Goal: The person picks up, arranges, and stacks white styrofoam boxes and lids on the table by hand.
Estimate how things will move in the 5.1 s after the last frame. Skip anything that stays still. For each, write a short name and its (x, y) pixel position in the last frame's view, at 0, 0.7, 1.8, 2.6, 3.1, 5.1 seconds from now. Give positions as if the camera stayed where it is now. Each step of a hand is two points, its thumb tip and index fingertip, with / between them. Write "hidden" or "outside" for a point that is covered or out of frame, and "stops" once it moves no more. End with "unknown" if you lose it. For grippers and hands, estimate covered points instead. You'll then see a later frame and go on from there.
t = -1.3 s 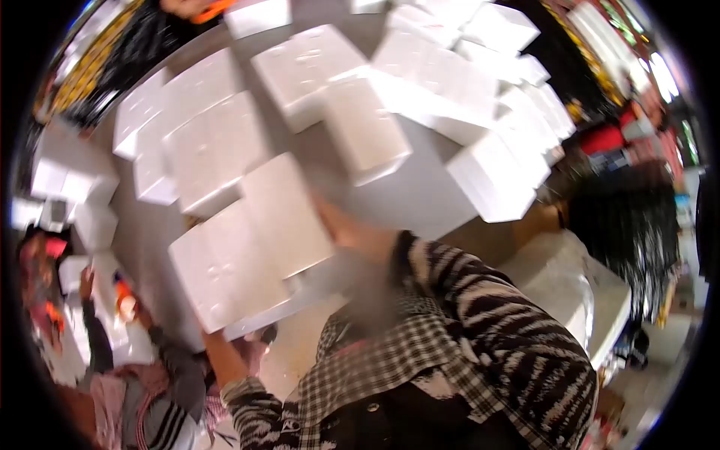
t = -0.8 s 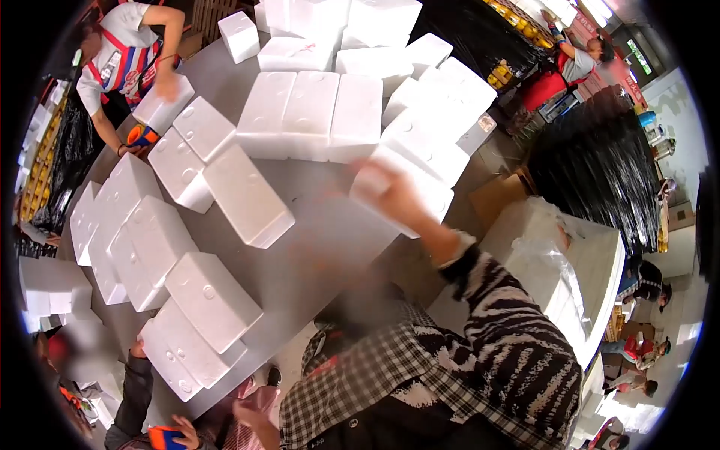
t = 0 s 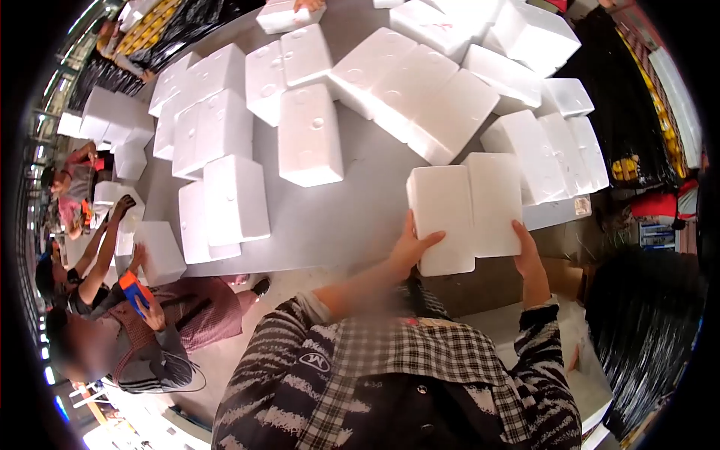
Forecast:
pair of white styrofoam boxes: (466, 211) (292, 227) (300, 227) stops
three white styrofoam boxes side by side: (548, 154) (548, 154) (536, 155) (505, 220) (431, 207) (439, 205)
left hand: (442, 233)/(424, 210) (246, 248)/(264, 241) (530, 168)/(504, 158) (466, 214)/(449, 200) (359, 195)/(370, 195) unknown
right hand: (512, 223)/(502, 215) (329, 240)/(337, 214) (599, 145)/(594, 142) (567, 208)/(550, 207) (507, 186)/(490, 179) unknown

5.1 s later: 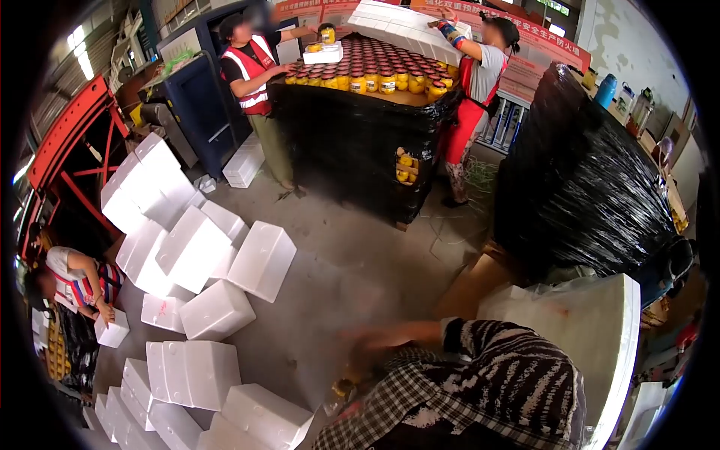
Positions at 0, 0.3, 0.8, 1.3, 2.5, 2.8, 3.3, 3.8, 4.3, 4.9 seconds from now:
white styrofoam box: (262, 260) (262, 260) (262, 260) (262, 260) (288, 375) (274, 388) stops
white styrofoam box: (193, 247) (193, 247) (193, 247) (193, 247) (193, 247) (193, 247) (193, 247) (193, 240) (257, 278) (278, 341)

